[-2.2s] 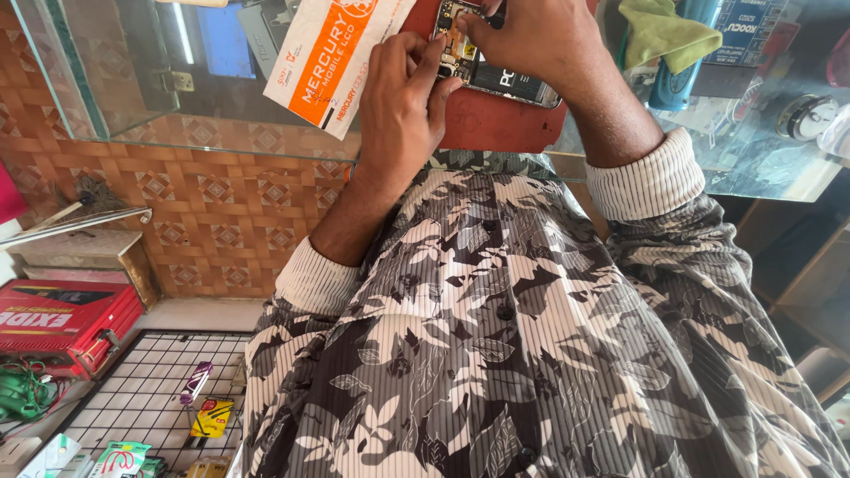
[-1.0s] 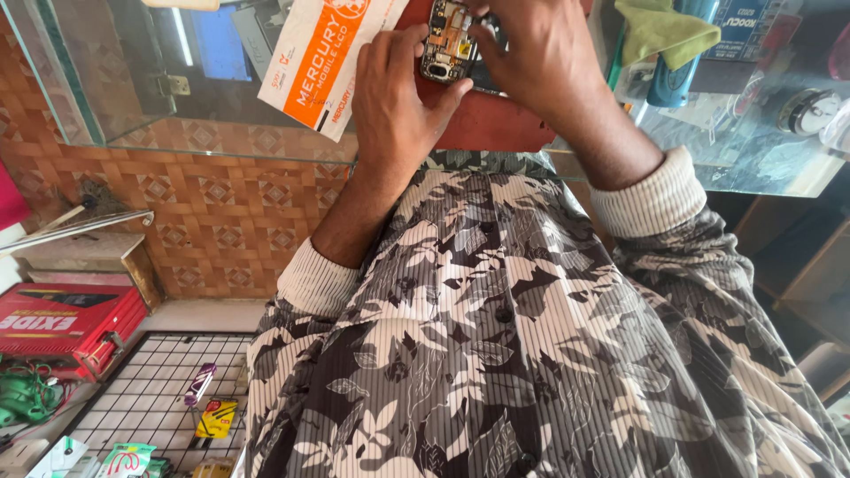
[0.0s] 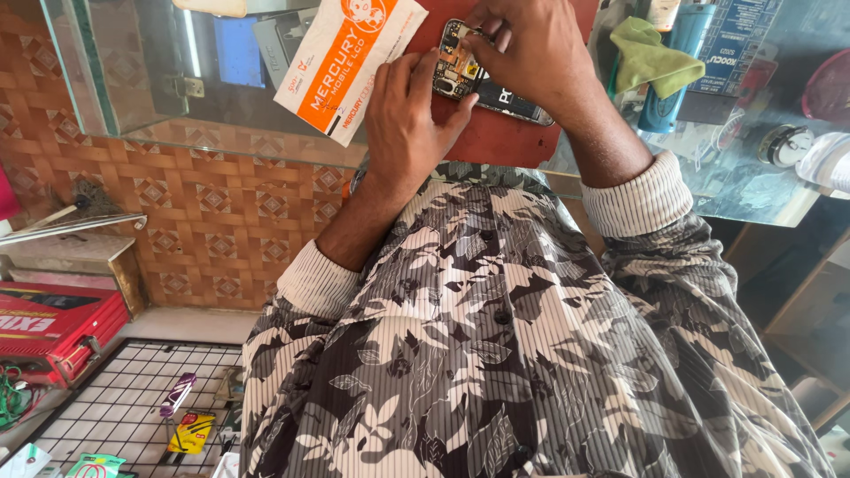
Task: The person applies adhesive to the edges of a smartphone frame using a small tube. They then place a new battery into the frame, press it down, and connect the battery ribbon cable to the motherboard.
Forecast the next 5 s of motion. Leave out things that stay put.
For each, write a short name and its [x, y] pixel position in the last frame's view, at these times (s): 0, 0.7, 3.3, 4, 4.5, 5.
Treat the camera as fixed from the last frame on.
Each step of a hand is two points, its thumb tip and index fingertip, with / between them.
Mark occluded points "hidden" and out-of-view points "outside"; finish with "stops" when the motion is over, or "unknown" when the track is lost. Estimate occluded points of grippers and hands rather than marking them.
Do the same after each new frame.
left hand: [470, 99]/[432, 51] [479, 98]/[432, 58] [454, 87]/[427, 68] [452, 86]/[426, 65] [470, 74]/[434, 39] [487, 74]/[443, 34]

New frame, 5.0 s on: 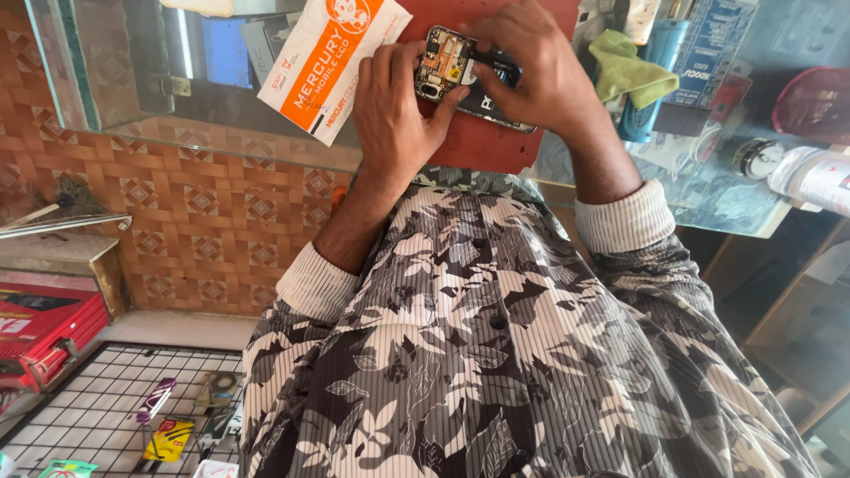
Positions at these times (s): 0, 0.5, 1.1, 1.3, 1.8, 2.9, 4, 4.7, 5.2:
phone motherboard: [442, 64] [456, 59] [449, 54] [444, 57] [450, 60] [449, 46] [478, 30] [458, 43] [452, 47]
orange and white Mercury LCD box: [333, 62] [333, 62] [333, 62] [333, 62] [333, 62] [306, 51] [295, 55] stops
left hand: [465, 87]/[422, 47] [454, 84]/[434, 38] [460, 81]/[425, 42] [457, 81]/[420, 49] [459, 88]/[423, 50] [431, 86]/[415, 50] [458, 105]/[445, 98] [452, 118]/[443, 96] [449, 120]/[439, 104]
right hand: [488, 70]/[479, 46] [484, 58]/[497, 38] [487, 66]/[483, 40] [482, 61]/[469, 33] [484, 61]/[481, 42] [474, 39]/[494, 32] [506, 16]/[500, 19] [500, 25]/[494, 45] [483, 34]/[479, 31]

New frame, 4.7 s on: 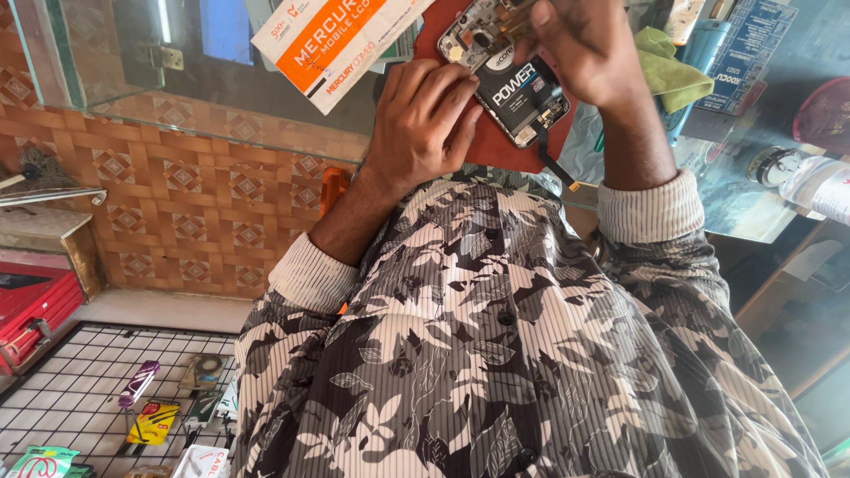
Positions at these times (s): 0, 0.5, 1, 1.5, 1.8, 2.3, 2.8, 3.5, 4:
phone motherboard: [489, 27] [481, 31] [478, 36] [476, 35] [479, 35] [477, 38] [475, 39] stops
left hand: [477, 106]/[469, 82] [473, 108]/[464, 91] [469, 113]/[460, 95] [463, 99]/[460, 83] [464, 99]/[449, 74] [431, 80]/[436, 59] [455, 53]/[444, 27] [454, 51]/[443, 31] [454, 52]/[440, 37]
right hand: [537, 9]/[526, 30] [516, 18]/[511, 15] [503, 31]/[503, 12] [499, 31]/[510, 5] [503, 33]/[511, 6] [499, 27]/[517, 9] [501, 20]/[516, 16] [499, 29]/[521, 24] [496, 30]/[519, 23]

